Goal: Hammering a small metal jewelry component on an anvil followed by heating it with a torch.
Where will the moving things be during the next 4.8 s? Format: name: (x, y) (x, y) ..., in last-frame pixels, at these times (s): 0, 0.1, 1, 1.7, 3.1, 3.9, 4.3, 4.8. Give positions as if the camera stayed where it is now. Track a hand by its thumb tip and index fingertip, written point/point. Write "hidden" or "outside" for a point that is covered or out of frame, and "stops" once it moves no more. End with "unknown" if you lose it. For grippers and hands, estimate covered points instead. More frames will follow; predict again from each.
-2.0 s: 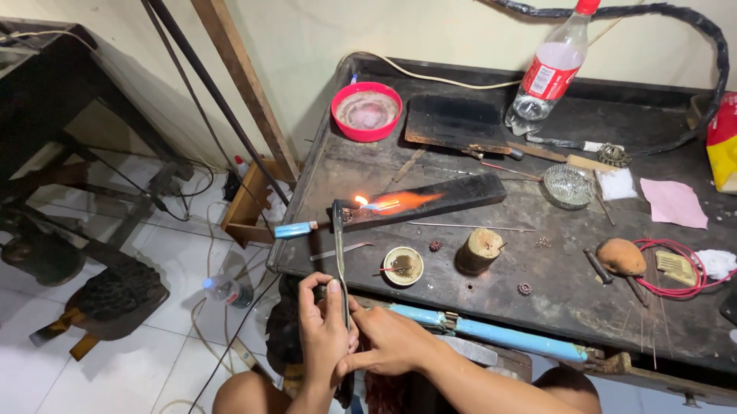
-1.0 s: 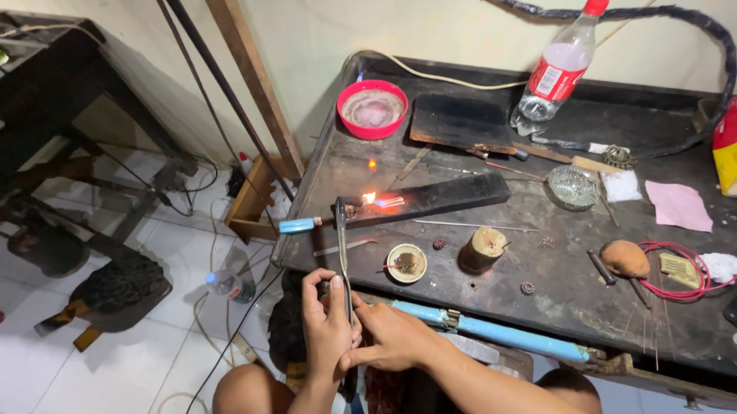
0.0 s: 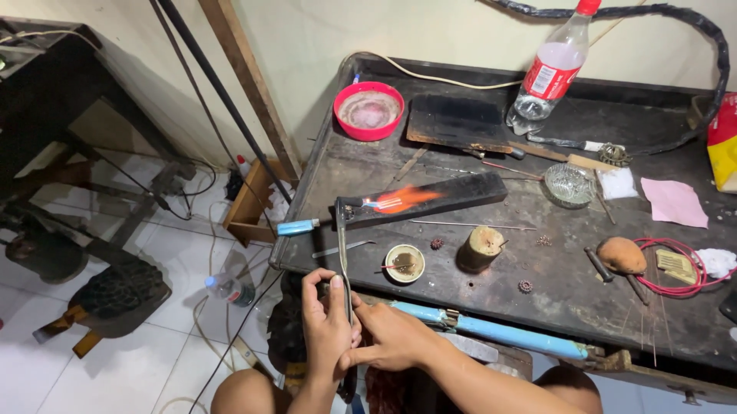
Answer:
left hand: (337, 280)/(338, 280) (337, 280)/(338, 280) (323, 266)/(326, 269) (324, 268)/(326, 271) (327, 270)/(330, 271) (329, 276)/(330, 277) stops
right hand: (338, 369)/(347, 320) (338, 369)/(346, 319) (327, 347)/(330, 283) (324, 345)/(333, 282) (327, 345)/(330, 287) (328, 350)/(326, 300) (330, 352)/(332, 309) (331, 353)/(329, 296)

